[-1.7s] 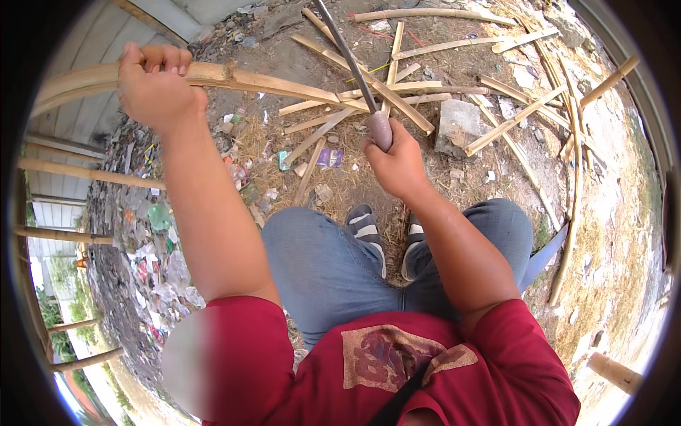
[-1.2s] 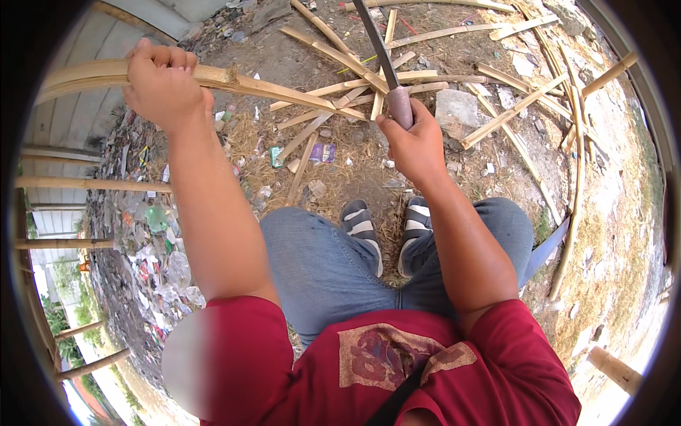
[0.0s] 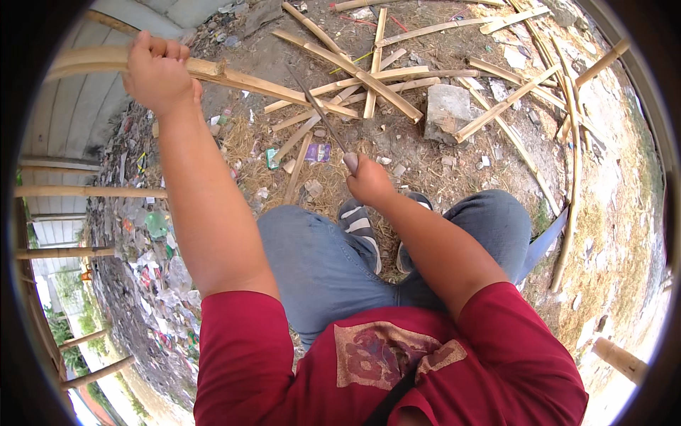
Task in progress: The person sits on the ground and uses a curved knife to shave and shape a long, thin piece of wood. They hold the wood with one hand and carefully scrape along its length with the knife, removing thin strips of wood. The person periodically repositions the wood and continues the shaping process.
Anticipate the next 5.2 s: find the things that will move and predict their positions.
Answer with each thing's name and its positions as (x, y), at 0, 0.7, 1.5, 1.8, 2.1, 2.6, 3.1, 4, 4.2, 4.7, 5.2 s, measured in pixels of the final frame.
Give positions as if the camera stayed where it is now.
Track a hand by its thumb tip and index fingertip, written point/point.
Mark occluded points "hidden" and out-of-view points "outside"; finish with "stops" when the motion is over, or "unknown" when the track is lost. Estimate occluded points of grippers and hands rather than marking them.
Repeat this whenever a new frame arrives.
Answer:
long split bamboo strip: (218, 72) (216, 73) (340, 27) (411, 19) (453, 14) (385, 22) (243, 88) (194, 85) (191, 79) (190, 87) (192, 88)
long knife with gray-brown handle: (329, 126) (365, 133) (387, 6) outside (554, 5) (490, 33) (417, 96) (355, 48) (323, 75) (314, 85) (316, 124)
left hand: (147, 36)/(150, 50) (150, 37)/(152, 44) outside (310, 132)/(317, 124) (294, 184)/(302, 170) (193, 160)/(237, 111) (50, 218)/(49, 200) (91, 53)/(100, 61) (99, 46)/(106, 52) (98, 63)/(100, 56) (98, 60)/(99, 59)
right hand: (356, 171)/(363, 161) (365, 167)/(374, 162) (355, 61)/(373, 51) outside/(443, 3) outside (497, 10)/(501, 17) (403, 82)/(403, 91) (336, 93)/(349, 98) (318, 132)/(331, 122) (328, 144)/(335, 137) (333, 167)/(339, 158)

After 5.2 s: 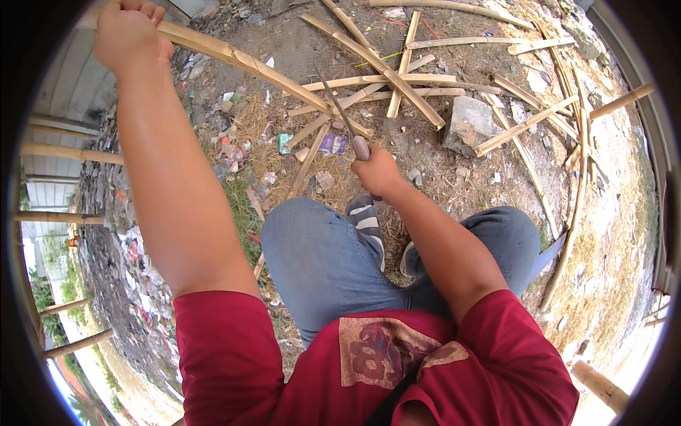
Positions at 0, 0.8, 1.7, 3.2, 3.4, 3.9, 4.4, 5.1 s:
long split bamboo strip: (223, 52) (231, 53) (208, 80) (195, 162) (195, 167) stops
long knife with gray-brown handle: (344, 115) (363, 104) (384, 122) (360, 152) (364, 174) stops
left hand: (124, 2)/(125, 2) outside/(124, 5) (85, 44)/(85, 52) (71, 177)/(76, 185) (76, 185)/(81, 193) (81, 190)/(85, 200) (82, 196)/(86, 205) (79, 192)/(84, 200)
right hand: (355, 161)/(361, 153) (356, 151)/(364, 149) (376, 162)/(385, 161) (377, 196)/(385, 190) (382, 207)/(390, 201) (377, 208)/(383, 203) (377, 201)/(385, 196) (378, 205)/(385, 203)

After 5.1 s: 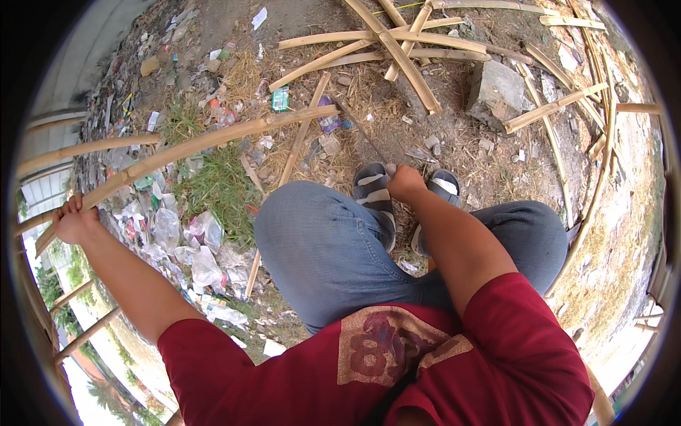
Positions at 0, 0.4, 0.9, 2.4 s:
long split bamboo strip: (176, 152) (181, 154) (195, 187) (171, 86)
long knife with gray-brown handle: (368, 138) (358, 107) (361, 107) (295, 101)
left hand: (57, 211)/(63, 218) (54, 227)/(61, 232) (87, 271)/(96, 276) unknown
right hand: (388, 175)/(395, 172) (378, 163)/(385, 155) (378, 165)/(387, 158) (331, 163)/(335, 150)

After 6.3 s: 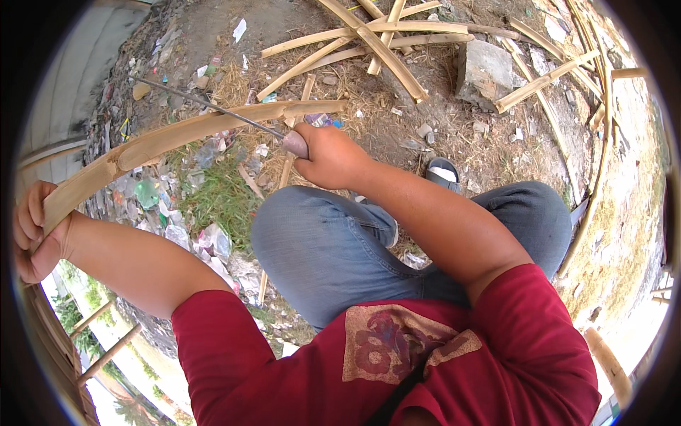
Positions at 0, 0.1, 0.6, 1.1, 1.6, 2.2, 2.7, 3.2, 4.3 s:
long split bamboo strip: (160, 141) (160, 140) (164, 142) (170, 159) (173, 163) (169, 163) (177, 165) (187, 174) (182, 208)
long knife with gray-brown handle: (239, 117) (286, 116) (257, 123) (257, 137) (263, 142) (253, 138) (285, 128) (339, 121) (366, 106)
right hand: (301, 162)/(304, 146) (326, 161)/(330, 148) (311, 165)/(312, 150) (316, 169)/(314, 157) (317, 173)/(320, 163) (310, 165)/(312, 156) (335, 165)/(337, 154) (358, 148)/(366, 146) (385, 138)/(393, 138)

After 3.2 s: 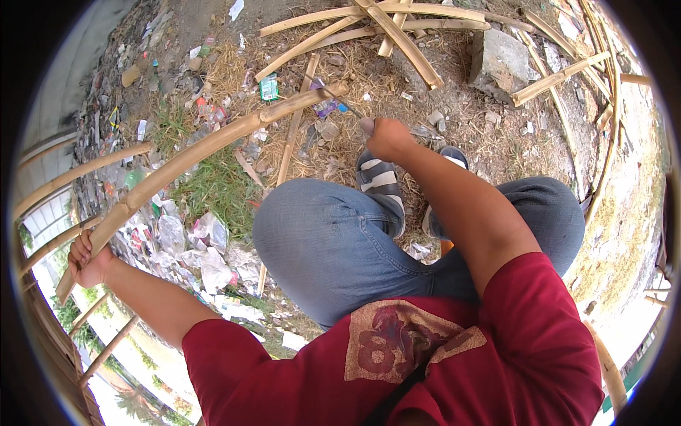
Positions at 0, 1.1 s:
long split bamboo strip: (181, 163) (177, 203)
long knife with gray-brown handle: (346, 104) (375, 89)
left hand: (71, 262)/(80, 268) (74, 363)/(79, 358)
right hand: (367, 134)/(374, 132) (395, 124)/(403, 124)

